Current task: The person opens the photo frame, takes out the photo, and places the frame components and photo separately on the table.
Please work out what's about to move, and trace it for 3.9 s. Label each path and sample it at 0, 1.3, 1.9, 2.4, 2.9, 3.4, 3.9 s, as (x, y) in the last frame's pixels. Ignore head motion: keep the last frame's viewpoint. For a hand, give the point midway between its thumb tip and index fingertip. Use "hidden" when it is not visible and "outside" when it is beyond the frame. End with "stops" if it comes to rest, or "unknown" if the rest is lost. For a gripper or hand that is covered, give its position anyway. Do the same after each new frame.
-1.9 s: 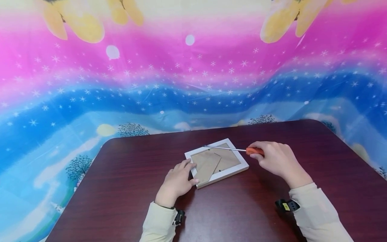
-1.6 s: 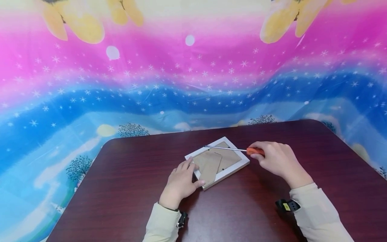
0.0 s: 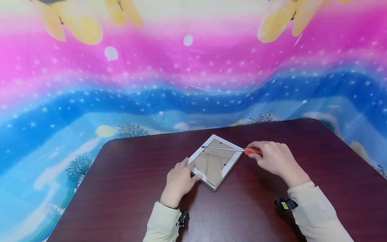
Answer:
orange-handled screwdriver: (244, 151) (244, 152) (246, 148) (256, 143) (262, 142) stops
left hand: (200, 169) (200, 175) (199, 168) (199, 169) (199, 169) (202, 172) (205, 176)
right hand: (251, 153) (251, 153) (253, 151) (264, 146) (270, 144) (268, 145) (267, 145)

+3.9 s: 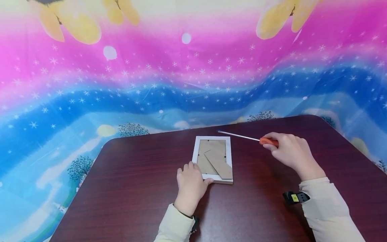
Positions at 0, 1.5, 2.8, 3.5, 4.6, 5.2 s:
orange-handled screwdriver: (259, 141) (257, 142) (245, 154) (243, 156) (230, 141) (217, 141)
right hand: (267, 142) (264, 145) (252, 155) (249, 157) (241, 140) (231, 137)

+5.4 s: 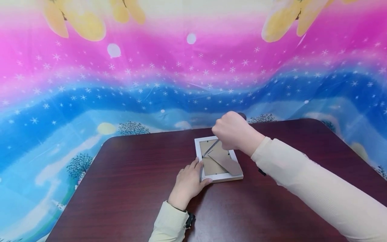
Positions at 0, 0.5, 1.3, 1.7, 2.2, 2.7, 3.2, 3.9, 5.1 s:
white photo frame with brown backing: (218, 158) (216, 167) (218, 158) stops
orange-handled screwdriver: (216, 143) (218, 121) (220, 142) (233, 142) (244, 151) (252, 151) (260, 148) (262, 147) (259, 147)
right hand: (229, 137) (208, 142) (233, 139) (243, 142) (250, 151) (258, 152) (267, 150) stops

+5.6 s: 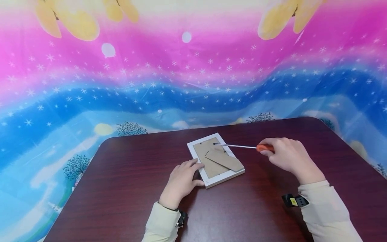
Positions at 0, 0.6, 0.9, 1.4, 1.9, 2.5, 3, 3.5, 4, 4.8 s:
left hand: (206, 175) (211, 177) (215, 178) (208, 169) (205, 170) (206, 176) (207, 176) (211, 177) (207, 174) (200, 170)

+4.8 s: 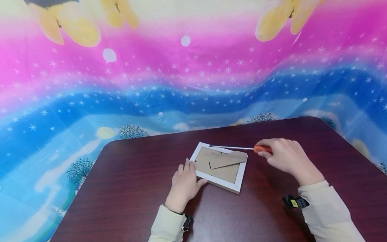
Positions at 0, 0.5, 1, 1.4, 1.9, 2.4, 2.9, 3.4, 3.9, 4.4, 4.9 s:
orange-handled screwdriver: (253, 149) (253, 150) (253, 150) (253, 150) (253, 150) (252, 150) (248, 157) (245, 162) (244, 162) (242, 162) (238, 157)
left hand: (201, 171) (201, 174) (200, 175) (201, 180) (206, 181) (203, 176) stops
right hand: (260, 151) (260, 151) (260, 151) (260, 151) (259, 152) (258, 153) (255, 158) (252, 162) (250, 163) (249, 162) (247, 157)

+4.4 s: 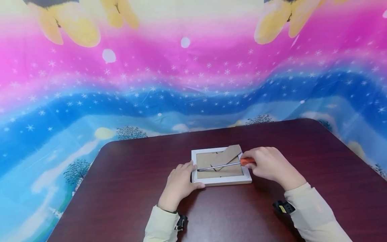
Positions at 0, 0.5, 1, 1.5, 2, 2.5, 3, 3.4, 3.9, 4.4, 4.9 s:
white photo frame with brown backing: (220, 166) (220, 166) (220, 166) (220, 166) (220, 166) (220, 166) (214, 169) (209, 177) (232, 153) (210, 170) (220, 165)
orange-handled screwdriver: (241, 163) (237, 158) (229, 153) (220, 154) (231, 151) (224, 155) (208, 159) (214, 134) (208, 137) (206, 160) (226, 152)
right hand: (247, 163) (246, 158) (241, 152) (238, 150) (242, 153) (241, 154) (221, 153) (205, 155) (203, 156) (222, 155) (237, 153)

